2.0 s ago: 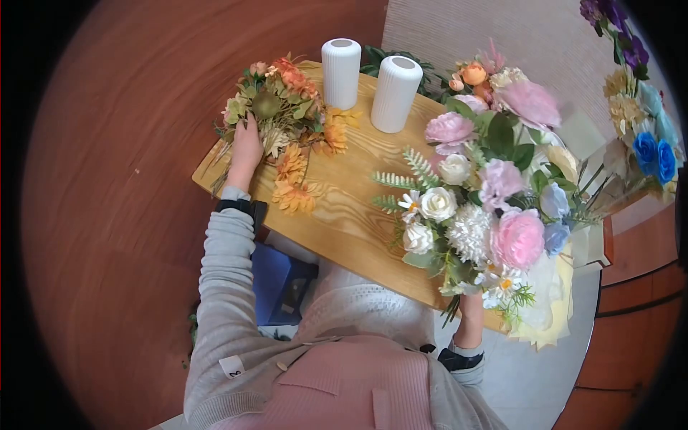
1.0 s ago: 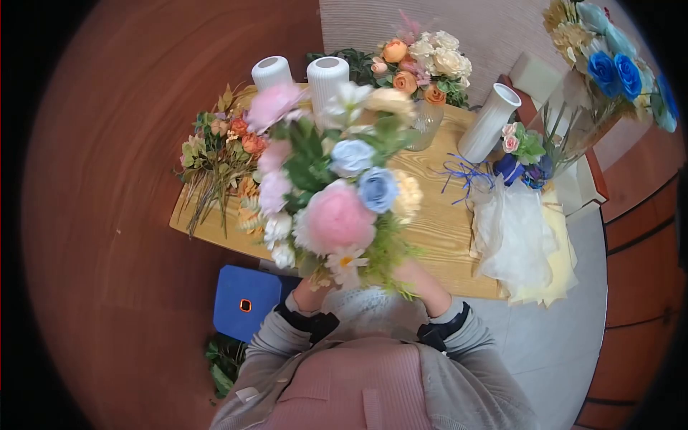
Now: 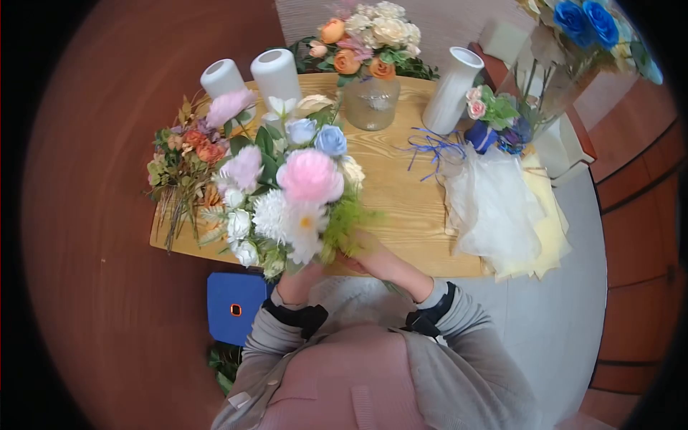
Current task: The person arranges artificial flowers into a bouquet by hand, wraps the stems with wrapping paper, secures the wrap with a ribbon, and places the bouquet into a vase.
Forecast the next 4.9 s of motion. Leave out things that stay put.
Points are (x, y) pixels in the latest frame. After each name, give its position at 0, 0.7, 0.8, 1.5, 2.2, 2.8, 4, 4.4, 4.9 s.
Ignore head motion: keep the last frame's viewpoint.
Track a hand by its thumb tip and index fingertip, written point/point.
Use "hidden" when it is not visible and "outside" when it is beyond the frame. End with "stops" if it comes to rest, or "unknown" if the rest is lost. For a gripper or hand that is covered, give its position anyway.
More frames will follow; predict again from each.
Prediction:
pink and white flower bouquet: (292, 188) (349, 168) (391, 165) (590, 219) (592, 224) (555, 222) (485, 253) (488, 257) (446, 234)
translucent white wrapping sheet: (492, 204) (492, 204) (492, 204) (514, 217) (508, 202) (329, 217) (286, 260) (300, 265) (290, 269)
left hand: (330, 236)/(330, 216) (305, 246)/(317, 229) (340, 248)/(353, 230) (519, 195)/(507, 189) (467, 144)/(466, 126) (276, 202)/(277, 194) (299, 259)/(306, 253) (339, 291)/(339, 263) (331, 311)/(328, 289)
right hand: (339, 244)/(335, 251) (403, 251)/(391, 237) (421, 252)/(411, 240) (553, 254)/(538, 249) (559, 264)/(541, 259) (510, 281)/(492, 274) (446, 311)/(437, 314) (449, 312)/(440, 317) (415, 316)/(416, 304)

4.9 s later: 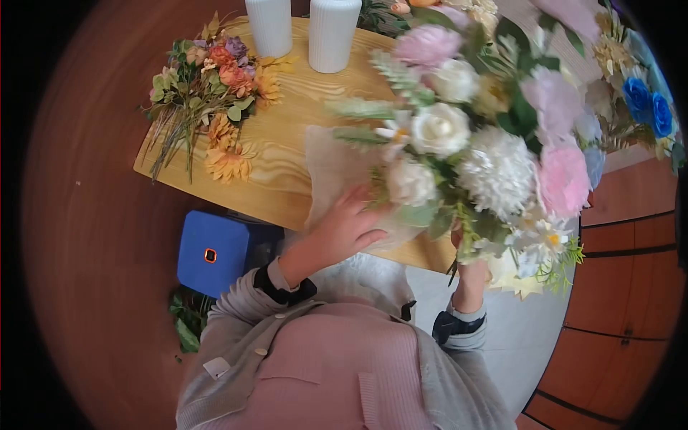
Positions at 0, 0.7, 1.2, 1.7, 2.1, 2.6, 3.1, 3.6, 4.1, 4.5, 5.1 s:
pink and white flower bouquet: (489, 145) (317, 133) (315, 127) (316, 127) (322, 126) (321, 125) (318, 126) (315, 126) (311, 126) (305, 122) (300, 122)
translucent white wrapping sheet: (349, 181) (369, 201) (388, 171) (391, 169) (395, 177) (396, 172) (391, 173) (387, 184) (381, 193) (365, 196) (355, 201)
left hand: (380, 241)/(375, 217) (329, 228)/(343, 215) (368, 157)/(369, 152) (377, 212)/(391, 199) (366, 176)/(375, 161) (367, 173)/(374, 163) (363, 173)/(366, 167) (359, 173)/(362, 168) (355, 169)/(365, 150) (345, 173)/(348, 167) (333, 181)/(343, 176)
right hand: (468, 228)/(464, 219) (366, 171)/(369, 182) (380, 174)/(369, 180) (372, 174)/(366, 180) (378, 174)/(368, 182) (410, 183)/(412, 178) (395, 202)/(396, 192) (391, 156)/(401, 138) (375, 160)/(372, 169) (379, 157)/(376, 154) (341, 182)/(336, 189)

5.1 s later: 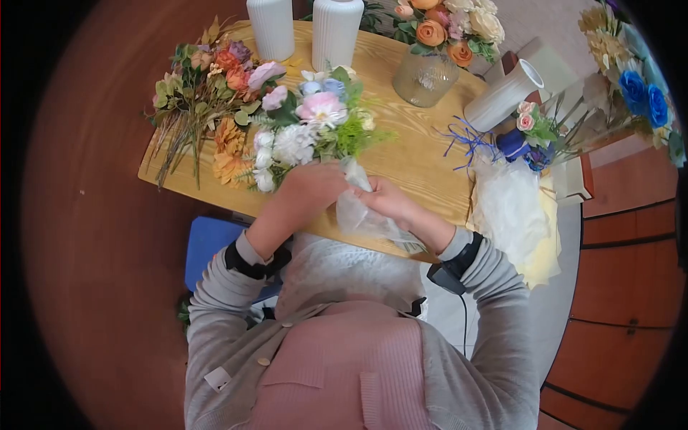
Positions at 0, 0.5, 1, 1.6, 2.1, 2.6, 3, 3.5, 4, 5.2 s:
pink and white flower bouquet: (306, 131) (329, 118) (328, 102) (327, 102) (305, 111) (303, 115) (300, 130) (280, 118) (271, 128) (304, 120)
translucent white wrapping sheet: (362, 210) (360, 208) (355, 186) (369, 209) (354, 176) (356, 181) (351, 177) (344, 199) (336, 210) (373, 198)
blue ribbon: hidden hidden hidden hidden hidden hidden hidden hidden (459, 137) (415, 142)
left hand: (340, 194)/(349, 188) (349, 205)/(343, 201) (358, 163)/(355, 155) (356, 164)/(361, 156) (346, 154)/(348, 148) (364, 158)/(369, 167) (364, 155)/(363, 163) (332, 144)/(330, 167) (329, 158)/(325, 180) (367, 153)/(370, 171)
right hand: (349, 190)/(345, 194) (350, 186)/(342, 188) (341, 195)/(343, 178) (364, 177)/(348, 187) (357, 187)/(366, 180) (361, 195)/(357, 168) (358, 195)/(372, 189) (468, 149)/(469, 139) (470, 143)/(467, 138) (433, 134)/(430, 128)

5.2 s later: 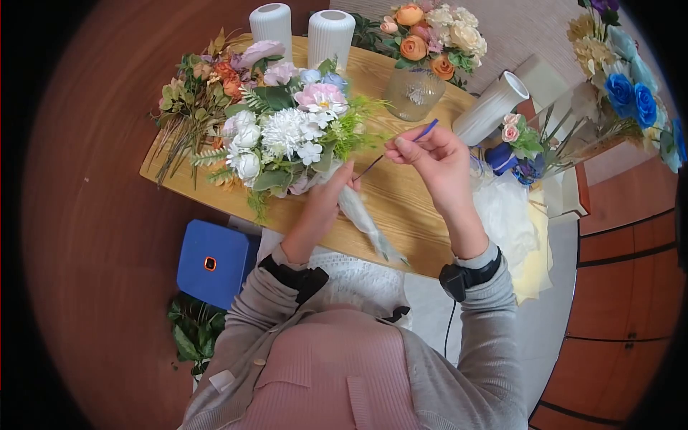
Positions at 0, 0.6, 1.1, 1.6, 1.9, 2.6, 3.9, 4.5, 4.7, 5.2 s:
pink and white flower bouquet: (292, 131) (259, 121) (282, 120) (298, 125) (312, 122) (312, 125) (306, 126) stops
translucent white wrapping sheet: (353, 206) (352, 180) (353, 190) (349, 198) (350, 198) (337, 202) (321, 209) stops
blue ribbon: (389, 153) (333, 173) (352, 173) (342, 179) (345, 180) (338, 187) (322, 190) (321, 197) stops
left hand: (347, 163)/(350, 181) (316, 126)/(322, 145) (336, 143)/(341, 161) (340, 153)/(342, 167) (346, 161)/(344, 181) (321, 196)/(315, 191) (288, 193)/(283, 195) (280, 202)/(279, 196) (275, 209)/(257, 187) (288, 201)/(267, 180)
right hand: (401, 144)/(399, 139) (367, 210)/(363, 211) (375, 164)/(372, 163) (362, 162)/(358, 165) (361, 161)/(358, 163) (365, 156)/(357, 161) (356, 159)/(350, 166) (349, 170)/(343, 174) (345, 174)/(337, 175) (337, 182)/(336, 181)

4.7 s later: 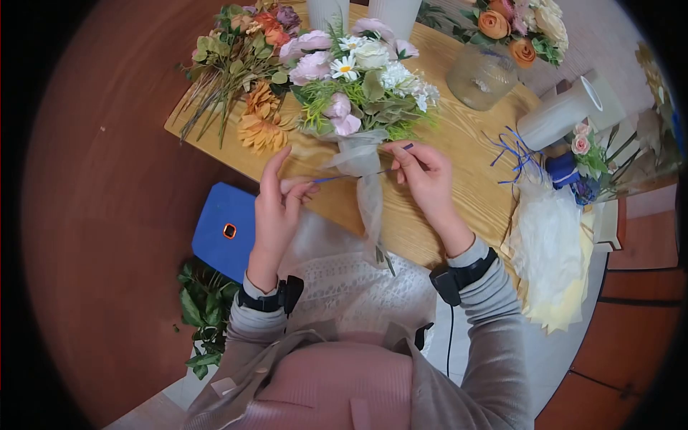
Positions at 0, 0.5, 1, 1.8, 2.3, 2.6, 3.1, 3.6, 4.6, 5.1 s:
blue ribbon: (359, 176) (359, 177) (346, 181) (353, 176) (356, 179) (356, 179) (356, 179) (361, 188) (364, 173) (365, 173)
left hand: (304, 181)/(286, 151) (321, 173)/(298, 143) (346, 217)/(349, 211) (334, 155)/(332, 149) (345, 157)/(342, 153) (342, 153)/(339, 148) (351, 145)/(349, 145) (392, 153)/(391, 148) (319, 153)/(315, 140) (353, 180)/(354, 170)
right hand: (397, 151)/(387, 152) (387, 159)/(385, 158) (354, 177)/(356, 174) (366, 152)/(368, 152) (363, 154)/(365, 149) (367, 164)/(368, 164) (363, 169)/(366, 166) (363, 178)/(363, 173) (367, 169)/(362, 170) (370, 171)/(364, 170)

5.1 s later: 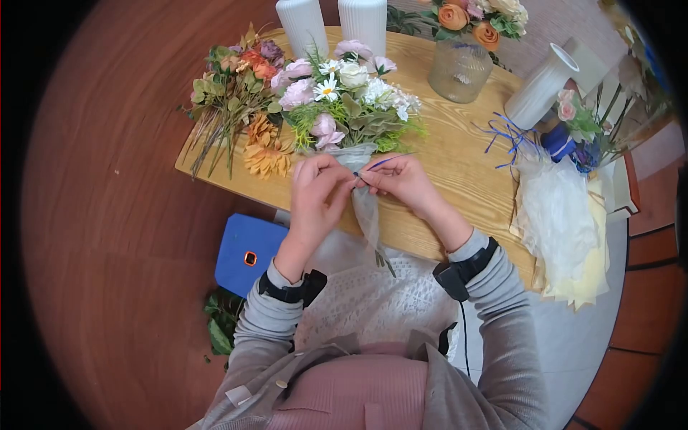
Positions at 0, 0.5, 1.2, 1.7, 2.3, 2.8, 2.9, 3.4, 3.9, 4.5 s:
blue ribbon: (360, 177) (362, 182) (359, 185) (360, 186) (360, 181) (366, 187) (365, 187) (366, 186) (364, 188) (369, 190)
left hand: (350, 185)/(348, 177) (351, 186)/(350, 181) (348, 185)/(355, 174) (352, 184)/(354, 176) (351, 188)/(352, 180) (336, 195)/(339, 189) (336, 195)/(339, 189) (332, 194)/(338, 188) (352, 189)/(353, 181) (368, 182)/(367, 176)
right hand: (365, 175)/(360, 175) (365, 180)/(362, 178) (365, 185)/(366, 179) (375, 187)/(369, 184) (374, 187)/(372, 180) (387, 179)/(393, 180) (388, 179)/(393, 181) (375, 174)/(377, 177) (371, 189)/(370, 181) (372, 191)/(372, 184)

